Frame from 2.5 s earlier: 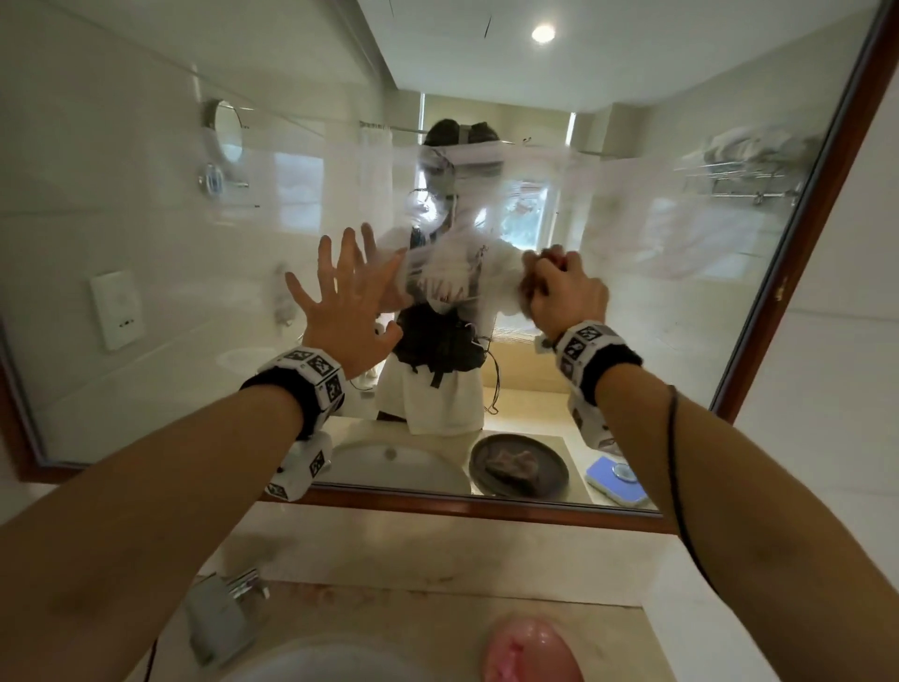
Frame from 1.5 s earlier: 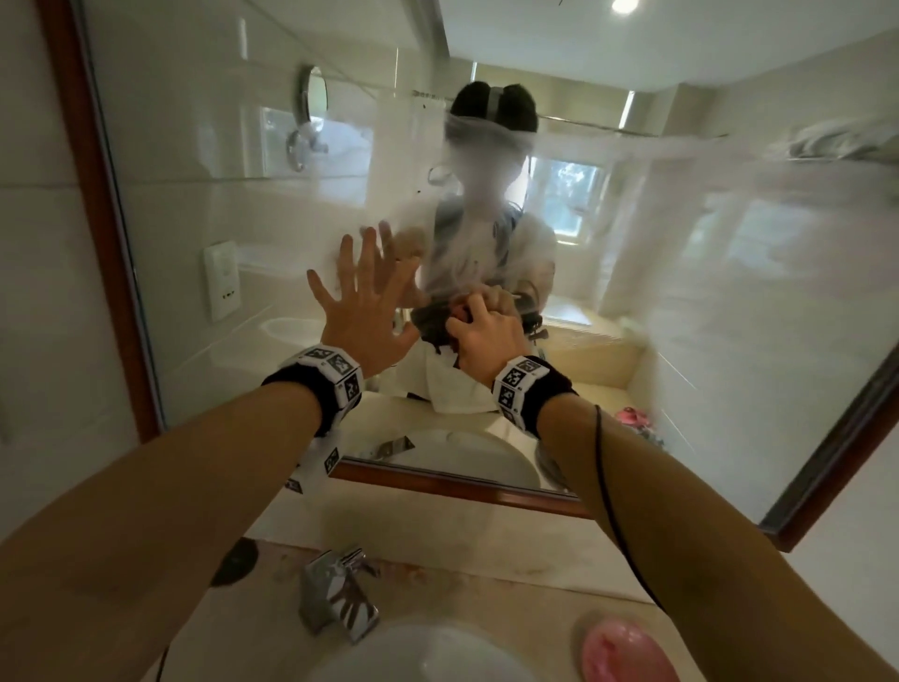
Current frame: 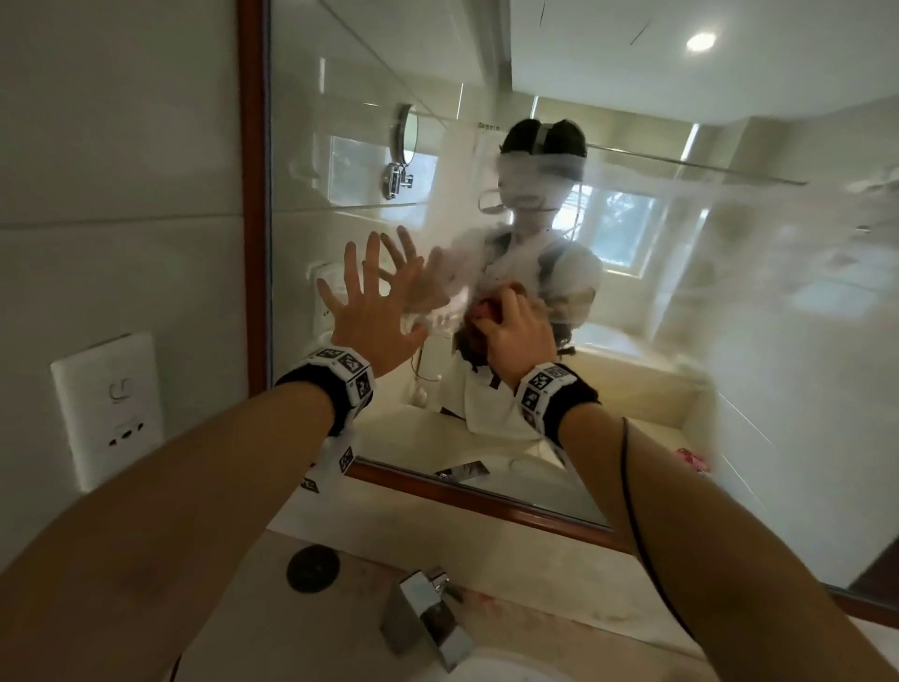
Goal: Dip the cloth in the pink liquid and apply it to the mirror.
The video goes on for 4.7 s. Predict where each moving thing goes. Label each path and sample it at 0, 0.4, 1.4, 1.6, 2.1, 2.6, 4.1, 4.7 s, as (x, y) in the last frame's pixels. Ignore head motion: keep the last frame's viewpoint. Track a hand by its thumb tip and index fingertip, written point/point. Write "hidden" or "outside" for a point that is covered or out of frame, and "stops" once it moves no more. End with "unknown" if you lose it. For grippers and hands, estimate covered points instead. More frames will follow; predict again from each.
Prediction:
small reddish-brown rag: (487, 315) (443, 211) (365, 276) (367, 316) (415, 341) (553, 335) (497, 396) (540, 386)
left hand: (428, 323)/(413, 252) (366, 295)/(348, 227) (331, 322)/(307, 257) (325, 331)/(305, 269) (351, 352)/(339, 287) (410, 355)/(403, 292) (416, 383)/(406, 316) (462, 370)/(446, 298)
right hand: (485, 347)/(481, 327) (442, 250)/(435, 214) (382, 327)/(357, 289) (379, 351)/(363, 328) (421, 377)/(414, 363) (544, 344)/(546, 331) (497, 420)/(496, 395) (526, 408)/(547, 374)

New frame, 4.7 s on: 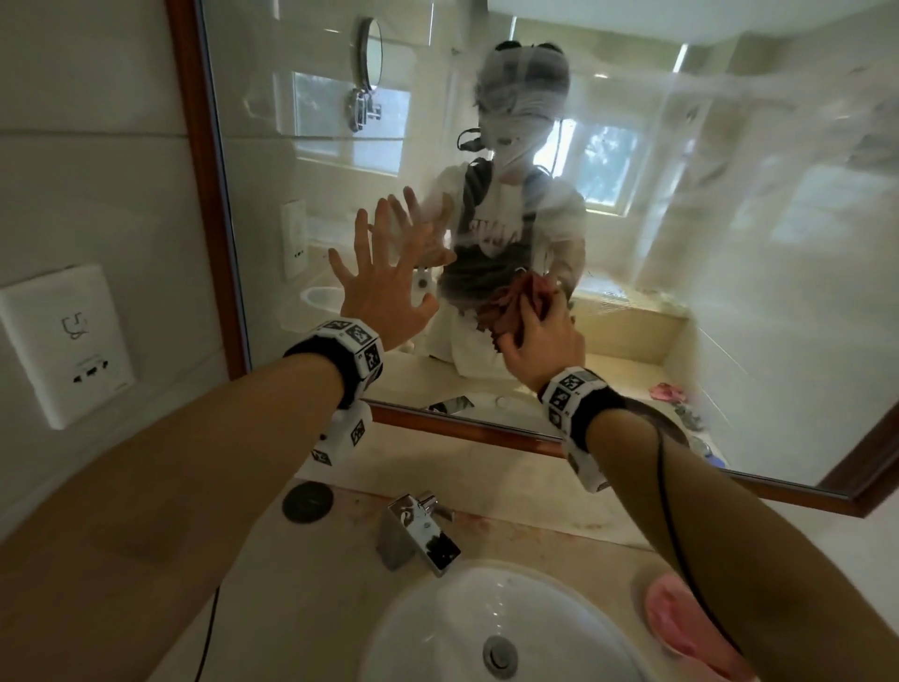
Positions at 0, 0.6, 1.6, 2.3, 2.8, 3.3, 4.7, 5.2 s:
small reddish-brown rag: (517, 308) (514, 310) (715, 318) (639, 331) (756, 326) (818, 343) (768, 349) (740, 373)
left hand: (437, 294)/(416, 219) (447, 319)/(441, 246) (596, 325)/(593, 254) (599, 331)/(601, 261) (679, 337)/(688, 268) (729, 341)/(746, 275) (724, 340)/(720, 273) (684, 356)/(693, 294)
right hand: (504, 330)/(524, 297) (505, 341)/(508, 318) (716, 330)/(713, 317) (642, 346)/(639, 340) (750, 353)/(755, 344) (813, 365)/(817, 341) (759, 364)/(759, 354) (753, 386)/(747, 371)

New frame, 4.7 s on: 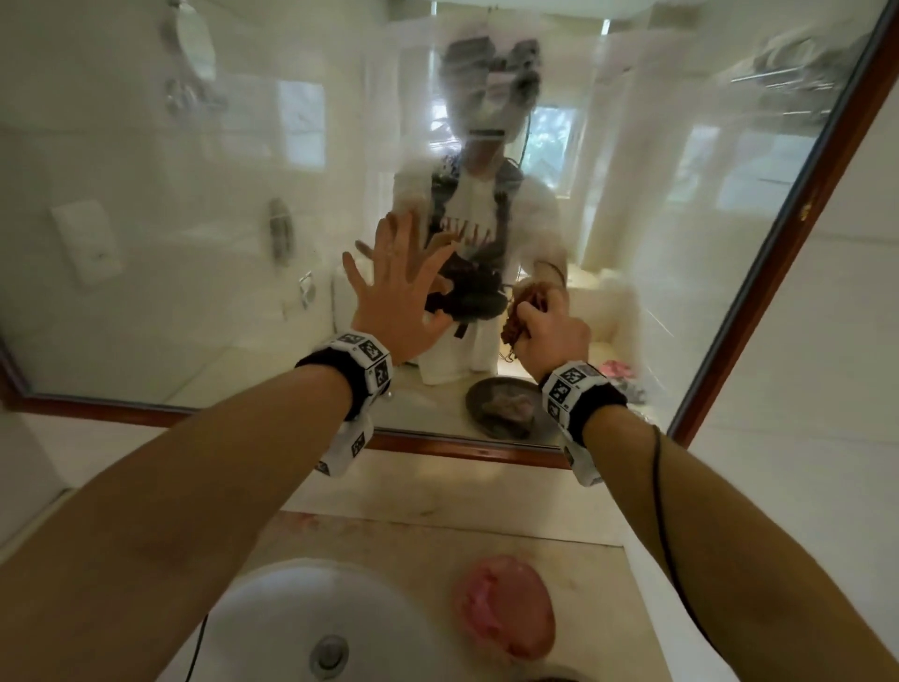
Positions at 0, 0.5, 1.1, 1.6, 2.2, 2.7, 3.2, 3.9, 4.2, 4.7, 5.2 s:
small reddish-brown rag: (524, 316) (505, 343) (603, 350) (531, 355) (360, 347) (354, 349) (326, 350) (271, 352) (270, 351) (171, 365) (128, 346)
left hand: (451, 310)/(442, 239) (428, 331)/(426, 265) (533, 351)/(536, 286) (452, 340)/(446, 277) (305, 336)/(286, 271) (290, 344)/(272, 276) (218, 343)/(194, 276) (195, 345)/(171, 280) (176, 346)/(151, 283) (73, 350)/(40, 293) (73, 357)/(40, 297)
right hand: (514, 332)/(520, 322) (513, 355)/(514, 341) (616, 373)/(620, 337) (539, 365)/(538, 352) (356, 364)/(359, 349) (355, 385)/(357, 346) (319, 380)/(320, 356) (274, 389)/(279, 371) (273, 373)/(277, 360) (162, 370)/(176, 361) (121, 365)/(132, 331)

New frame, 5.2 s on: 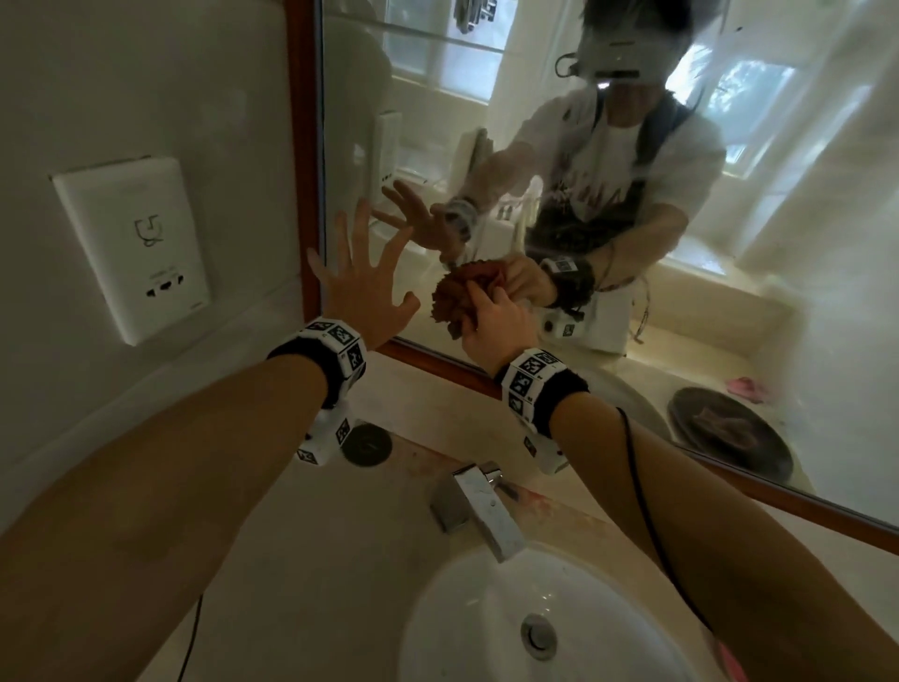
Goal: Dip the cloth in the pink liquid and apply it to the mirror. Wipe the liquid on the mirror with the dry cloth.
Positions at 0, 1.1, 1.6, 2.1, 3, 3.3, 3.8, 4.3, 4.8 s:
small reddish-brown rag: (462, 295) (600, 471) (746, 564) (703, 572) (645, 561) stops
left hand: (416, 296)/(405, 226) (575, 443)/(563, 382) (711, 557)/(684, 490) (694, 590)/(664, 525) (655, 584)/(630, 520) (659, 605)/(632, 538) outside/(769, 650) outside outside
right hand: (464, 316)/(470, 280) (613, 476)/(622, 473) (780, 589)/(778, 565) (744, 602)/(738, 578) (675, 589)/(686, 560) (690, 626)/(708, 586) outside outside outside

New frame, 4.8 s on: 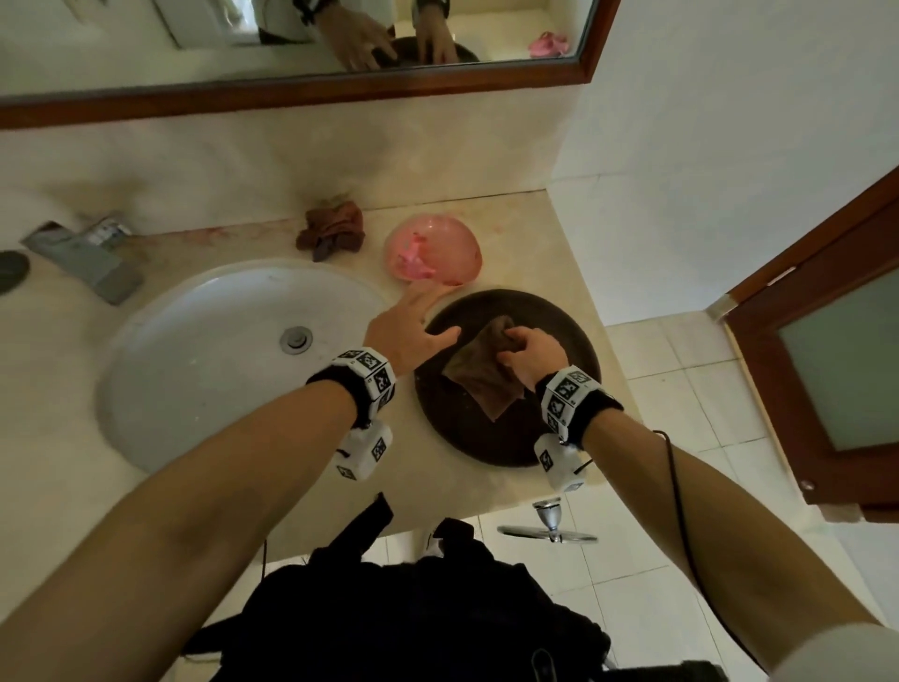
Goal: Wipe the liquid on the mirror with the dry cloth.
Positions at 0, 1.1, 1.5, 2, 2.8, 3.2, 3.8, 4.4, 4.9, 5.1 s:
larger brown dry cloth: (486, 367) (276, 194) (144, 143) (97, 124) (99, 81) outside outside outside outside outside
left hand: (457, 329)/(452, 287) (278, 157)/(280, 172) (122, 90)/(130, 96) (90, 65)/(86, 60) (62, 29)/(58, 18) outside outside outside outside unknown
right hand: (499, 352)/(501, 331) (309, 139)/(292, 133) (204, 97)/(210, 96) (144, 95)/(158, 103) (136, 12)/(158, 30) outside outside outside outside unknown

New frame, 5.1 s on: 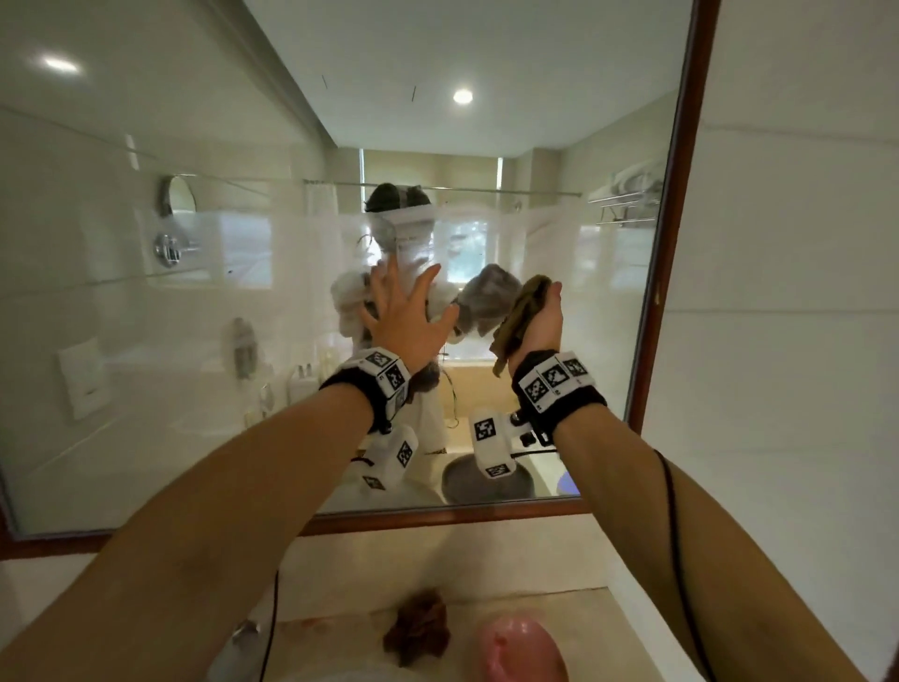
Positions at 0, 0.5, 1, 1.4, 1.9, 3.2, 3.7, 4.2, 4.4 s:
larger brown dry cloth: (521, 321) (558, 265) (572, 242) (602, 265) (573, 247) (502, 215) (357, 226) (287, 287) (323, 297)
left hand: (456, 303)/(438, 264) (490, 270)/(475, 226) (495, 258)/(483, 214) (507, 267)/(494, 218) (471, 253)/(452, 200) (371, 244)/(349, 200) (268, 239)/(238, 196) (218, 274)/(195, 233) (231, 274)/(208, 229)
right hand: (557, 275)/(517, 286) (551, 246)/(573, 232) (541, 252)/(561, 220) (574, 272)/(609, 236) (549, 223)/(582, 209) (463, 208)/(486, 177) (311, 232)/(320, 191) (240, 304)/(241, 265) (278, 316)/(283, 277)

